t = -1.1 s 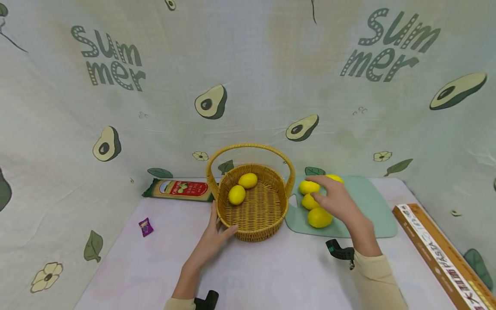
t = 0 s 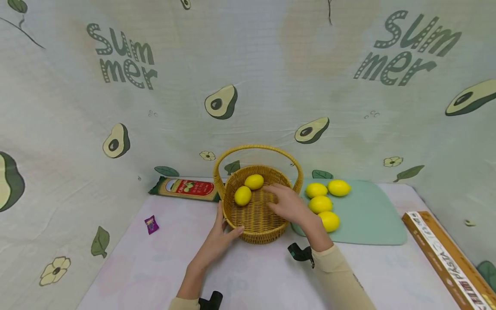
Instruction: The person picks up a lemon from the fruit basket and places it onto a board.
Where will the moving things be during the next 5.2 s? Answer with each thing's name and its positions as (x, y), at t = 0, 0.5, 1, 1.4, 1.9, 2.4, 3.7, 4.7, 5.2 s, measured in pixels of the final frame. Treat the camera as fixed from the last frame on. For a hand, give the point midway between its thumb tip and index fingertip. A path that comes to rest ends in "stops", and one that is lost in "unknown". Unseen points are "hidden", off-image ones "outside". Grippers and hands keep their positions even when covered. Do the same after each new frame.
yellow lemon: (254, 182) (254, 182) (254, 182) (250, 183) (249, 184) (250, 185) (271, 207) (278, 202) (299, 205)
right hand: (266, 197) (256, 191) (255, 185) (250, 183) (248, 186) (250, 183) (266, 210) (276, 207) (299, 208)

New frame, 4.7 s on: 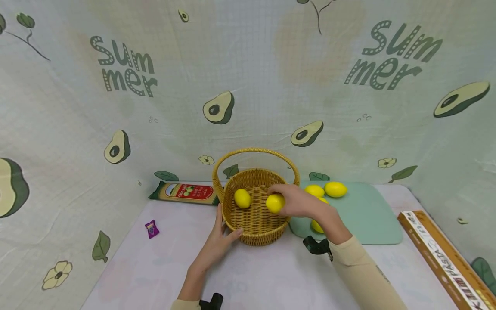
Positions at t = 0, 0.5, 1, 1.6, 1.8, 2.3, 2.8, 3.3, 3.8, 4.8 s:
yellow lemon: (275, 203) (295, 205) (325, 202) (342, 202) stops
right hand: (274, 208) (295, 208) (328, 203) (346, 202) (347, 203) (349, 203) (348, 201) (346, 198) (339, 193) (288, 204)

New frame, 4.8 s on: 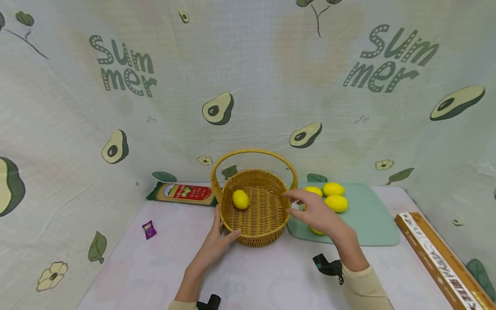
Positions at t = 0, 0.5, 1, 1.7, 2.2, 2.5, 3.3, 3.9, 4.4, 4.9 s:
yellow lemon: (241, 200) (241, 200) (241, 200) (240, 199) (239, 199) (241, 203) (248, 210) (254, 209) (274, 208) (304, 208)
right hand: (287, 205) (257, 205) (243, 205) (238, 199) (237, 198) (236, 203) (245, 212) (253, 214) (275, 211) (305, 210)

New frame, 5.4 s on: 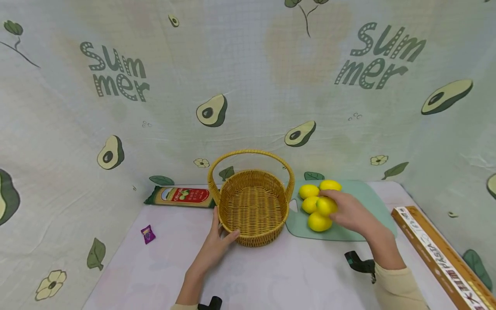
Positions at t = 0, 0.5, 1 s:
yellow lemon: (326, 206) (342, 209) (340, 214)
right hand: (330, 207) (344, 209) (345, 216)

